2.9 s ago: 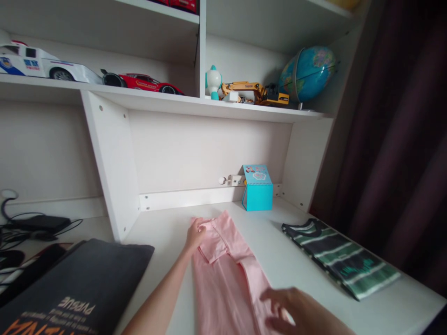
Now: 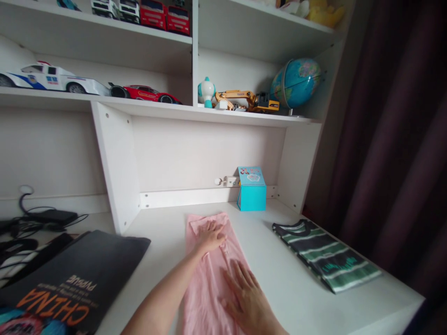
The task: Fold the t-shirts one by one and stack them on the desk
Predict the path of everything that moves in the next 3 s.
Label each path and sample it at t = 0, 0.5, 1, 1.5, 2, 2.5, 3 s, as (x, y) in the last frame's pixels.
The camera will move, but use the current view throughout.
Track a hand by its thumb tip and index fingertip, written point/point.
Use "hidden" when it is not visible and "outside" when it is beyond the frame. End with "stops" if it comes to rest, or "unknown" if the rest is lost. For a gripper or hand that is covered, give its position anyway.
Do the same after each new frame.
pink t-shirt with black lettering: (215, 274) (215, 274) (221, 287) (217, 257) (218, 241) (221, 249) (216, 267)
left hand: (224, 237)/(224, 227) outside/(218, 305) (193, 303)/(191, 295) (192, 231)/(195, 229) (192, 219)/(199, 214) (214, 259)/(220, 247) (204, 254)/(207, 239)
right hand: (221, 302)/(223, 270) outside/(243, 309) unknown

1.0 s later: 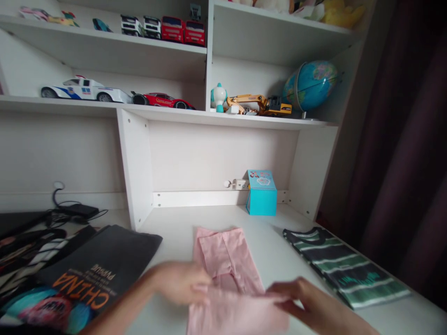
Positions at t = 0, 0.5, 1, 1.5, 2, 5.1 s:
pink t-shirt with black lettering: (230, 288) (226, 259) (228, 243) (231, 251) (226, 268) (300, 246)
left hand: (204, 300)/(202, 293) (202, 231)/(206, 230) (203, 219)/(210, 215) (224, 260)/(231, 248) (214, 254)/(217, 240) unknown

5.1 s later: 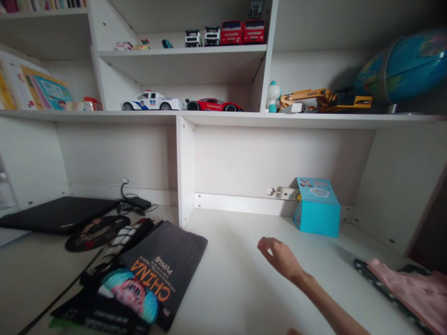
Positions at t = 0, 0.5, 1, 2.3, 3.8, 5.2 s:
dark gray CHINA t-shirt: (161, 265) (160, 262) (263, 204) outside (287, 244) (271, 267)
right hand: (261, 247)/(259, 250) (200, 243)/(199, 236) (291, 184)/(285, 183) outside (362, 231)/(356, 235) (305, 269)/(301, 258)

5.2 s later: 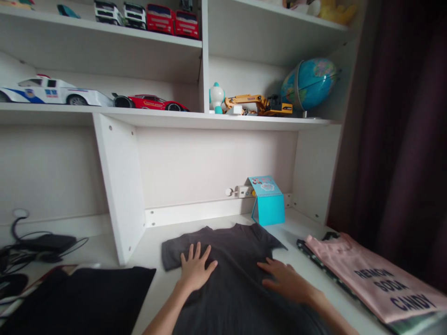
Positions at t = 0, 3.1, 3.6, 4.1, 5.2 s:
dark gray CHINA t-shirt: (234, 279) (250, 286) (248, 285) (248, 285) (240, 301)
left hand: (216, 260)/(209, 246) (212, 217)/(208, 214) (220, 230)/(218, 225) (222, 253)/(220, 243) (205, 242)/(204, 231)

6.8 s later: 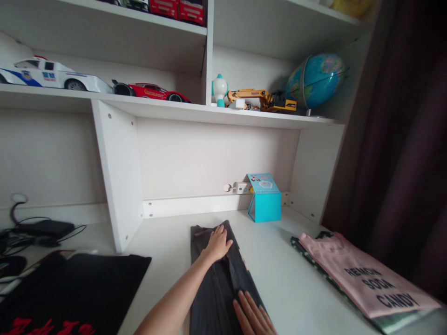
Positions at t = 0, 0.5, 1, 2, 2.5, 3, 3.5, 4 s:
dark gray CHINA t-shirt: (220, 279) (220, 279) (220, 279) outside (224, 293) (224, 290) (232, 245) (244, 269)
left hand: (231, 241)/(228, 230) (244, 241)/(234, 223) (245, 248)/(235, 234) outside (201, 257)/(201, 255) (199, 255)/(202, 248) (200, 233)/(211, 221) (248, 313)/(251, 300)

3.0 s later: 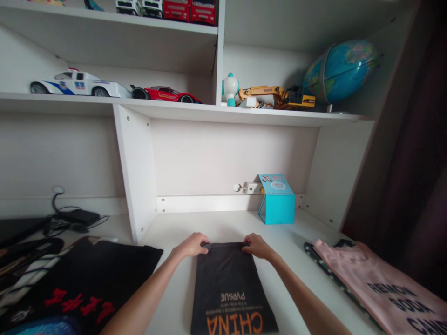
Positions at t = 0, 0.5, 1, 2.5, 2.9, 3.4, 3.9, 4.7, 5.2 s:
dark gray CHINA t-shirt: (230, 288) (239, 245) (251, 272) (313, 302) (389, 272) (371, 276) stops
black t-shirt with red characters and blue print: (80, 293) (80, 293) (80, 293) (80, 293) (80, 293) (80, 293) (80, 293) (75, 294) (88, 281)
left hand: (207, 251)/(210, 246) (208, 231)/(218, 219) (253, 314)/(257, 302) (286, 297)/(292, 284) (389, 300)/(374, 265) (261, 292)/(268, 280) (233, 273)/(237, 269) (165, 220)/(168, 215) (166, 222)/(170, 216)
right hand: (245, 247)/(244, 245) (267, 277)/(255, 252) (275, 299)/(265, 286) (350, 294)/(330, 279) (421, 261)/(400, 246) unknown

